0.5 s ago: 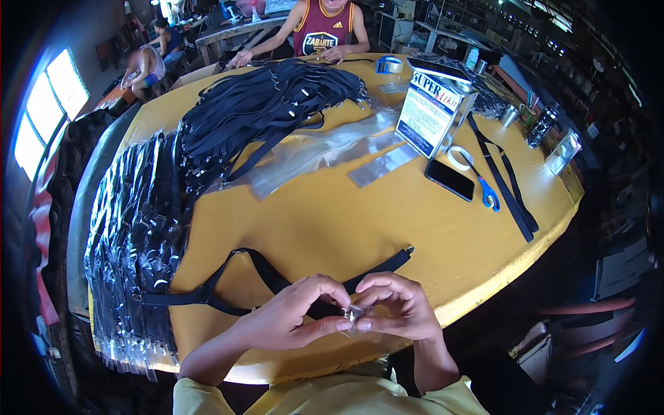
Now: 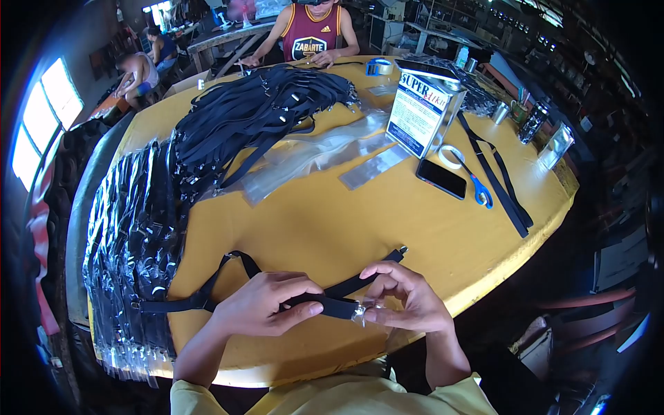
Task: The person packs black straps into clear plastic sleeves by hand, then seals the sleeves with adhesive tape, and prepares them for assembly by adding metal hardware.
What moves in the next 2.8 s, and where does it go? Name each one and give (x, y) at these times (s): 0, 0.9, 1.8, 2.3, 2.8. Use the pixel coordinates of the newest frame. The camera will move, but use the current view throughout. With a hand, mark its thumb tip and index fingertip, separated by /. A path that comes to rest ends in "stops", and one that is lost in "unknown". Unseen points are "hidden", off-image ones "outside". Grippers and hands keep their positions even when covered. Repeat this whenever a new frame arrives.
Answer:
black suspender strap with metal clips: (259, 278) (267, 282) (216, 247) (226, 247) (232, 244)
clear plastic sleeve: (371, 310) (346, 310) (347, 230) (362, 226) (318, 240)
left hand: (319, 312)/(318, 298) (325, 310)/(328, 264) (213, 231)/(199, 201) (284, 236)/(276, 206) (293, 246)/(280, 212)
right hand: (366, 319)/(361, 276) (342, 306)/(339, 256) (456, 243)/(447, 228) (467, 176)/(463, 155) (309, 241)/(294, 218)

